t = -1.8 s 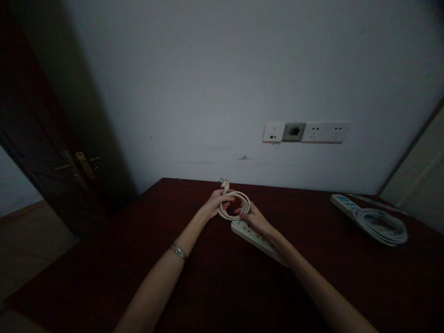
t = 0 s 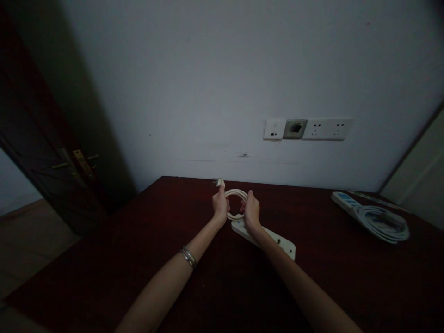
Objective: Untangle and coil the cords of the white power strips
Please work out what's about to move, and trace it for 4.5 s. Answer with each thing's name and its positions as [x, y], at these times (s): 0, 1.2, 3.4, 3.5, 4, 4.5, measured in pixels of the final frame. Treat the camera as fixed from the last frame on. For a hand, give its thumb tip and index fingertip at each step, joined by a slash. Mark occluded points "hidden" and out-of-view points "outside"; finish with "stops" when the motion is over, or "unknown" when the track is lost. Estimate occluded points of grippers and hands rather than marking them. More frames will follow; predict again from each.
white power strip with cream cord: [262, 236] [253, 234] [254, 234] [253, 234] [253, 234] [257, 237]
left hand: [222, 185]/[226, 199] [233, 183]/[232, 193] [234, 194]/[230, 191] [232, 190]/[229, 192] [218, 183]/[223, 194] [230, 188]/[231, 198]

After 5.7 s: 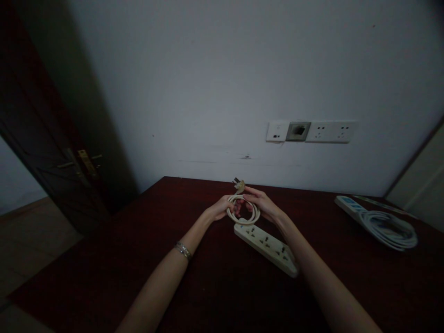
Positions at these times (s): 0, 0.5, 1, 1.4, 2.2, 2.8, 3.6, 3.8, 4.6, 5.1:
left hand: [233, 212]/[242, 204] [233, 211]/[241, 205] [238, 206]/[238, 206] [233, 211]/[239, 206] [246, 199]/[243, 207] [245, 199]/[242, 203] [234, 187]/[240, 204] [235, 188]/[238, 203] [241, 189]/[242, 204] [241, 193]/[244, 202]
right hand: [243, 197]/[238, 188] [246, 190]/[242, 201] [241, 201]/[241, 199] [247, 211]/[243, 197] [249, 201]/[247, 195] [243, 193]/[244, 192] [246, 193]/[248, 183] [245, 192]/[252, 181] [251, 192]/[252, 192] [250, 193]/[249, 192]

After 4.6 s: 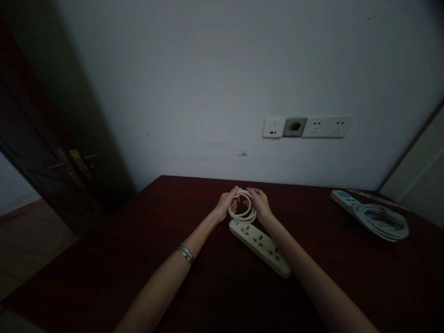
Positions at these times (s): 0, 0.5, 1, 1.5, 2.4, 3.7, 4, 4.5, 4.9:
left hand: [237, 186]/[239, 201] [238, 190]/[240, 199] [230, 189]/[232, 204] [230, 188]/[236, 202] [234, 202]/[237, 202] [237, 196]/[237, 199] [235, 195]/[233, 198] [236, 195]/[235, 195] [231, 196]/[233, 196]
right hand: [247, 188]/[248, 189] [247, 190]/[246, 189] [249, 189]/[249, 191] [251, 196]/[249, 194] [243, 191]/[237, 196] [247, 190]/[242, 194] stops

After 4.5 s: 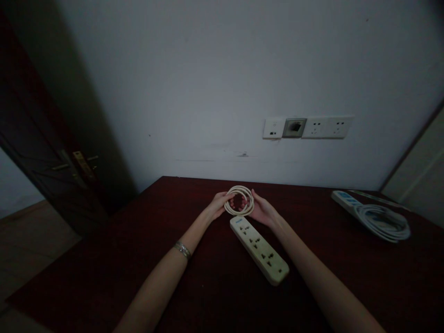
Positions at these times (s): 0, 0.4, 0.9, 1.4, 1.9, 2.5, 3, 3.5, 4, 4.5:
white power strip with cream cord: [255, 243] [254, 243] [252, 244] [252, 245] [253, 246] [246, 243] [246, 243] [245, 239] [256, 230] [255, 231]
left hand: [236, 195]/[235, 196] [231, 197]/[234, 197] [227, 189]/[235, 197] [228, 193]/[231, 195] [234, 187]/[236, 195] [231, 188]/[232, 195] [232, 189]/[232, 194] [234, 191]/[234, 194] stops
right hand: [250, 191]/[244, 197] [246, 193]/[242, 196] [244, 195]/[239, 194] [245, 196]/[240, 196] [250, 192]/[247, 200] [243, 198]/[241, 200] [246, 218]/[256, 220] [249, 254]/[255, 240] [263, 245]/[264, 227] [261, 246]/[263, 229]

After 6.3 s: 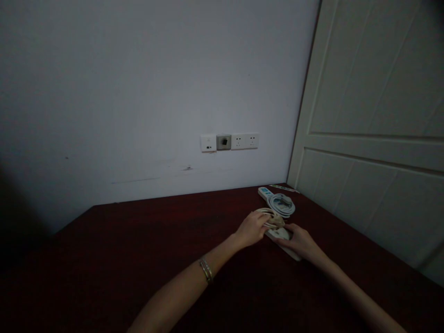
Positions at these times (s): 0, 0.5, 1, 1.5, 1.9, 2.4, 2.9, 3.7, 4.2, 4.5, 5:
white power strip with cream cord: [279, 234] [278, 234] [278, 234] [279, 232] [264, 240] [260, 240] [260, 243] [299, 242] [282, 231] [255, 211] [251, 203]
left hand: [270, 228]/[273, 218] [271, 237]/[275, 219] [266, 238]/[275, 221] [258, 229]/[269, 221] [255, 229]/[258, 224] [254, 235]/[255, 232] [251, 239]/[253, 238] [301, 248]/[297, 233] [280, 235]/[280, 227] [253, 212]/[252, 207] [247, 200]/[244, 199]
right hand: [277, 238]/[278, 227] [281, 241]/[283, 219] [282, 242]/[280, 214] [285, 242]/[272, 222] [289, 248]/[267, 235] [279, 239]/[262, 219] [269, 244]/[267, 245] [302, 237]/[300, 239] [286, 226]/[280, 226] [259, 206]/[256, 203] [257, 200]/[255, 198]

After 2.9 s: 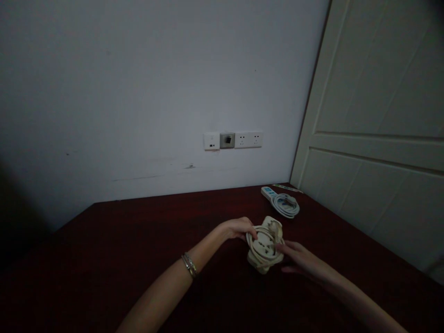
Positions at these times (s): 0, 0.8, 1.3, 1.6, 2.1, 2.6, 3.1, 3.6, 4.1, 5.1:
white power strip with cream cord: [266, 244] [305, 243] [287, 232] [259, 211] [255, 203] [259, 200] [260, 201] stops
left hand: [256, 240]/[258, 238] [308, 250]/[303, 234] [286, 236]/[286, 227] [257, 212]/[256, 207] [250, 200]/[247, 199] [256, 195]/[253, 195] [254, 193]/[245, 192] [205, 209]/[207, 202] [165, 230]/[172, 222] [166, 232]/[173, 223]
right hand: [275, 245]/[272, 246] [308, 238]/[306, 240] [292, 227]/[285, 226] [264, 206]/[260, 203] [261, 200]/[259, 198] [259, 211]/[260, 205] [261, 215]/[263, 204] [232, 229]/[235, 214] [201, 230]/[205, 222] [202, 232]/[204, 223]

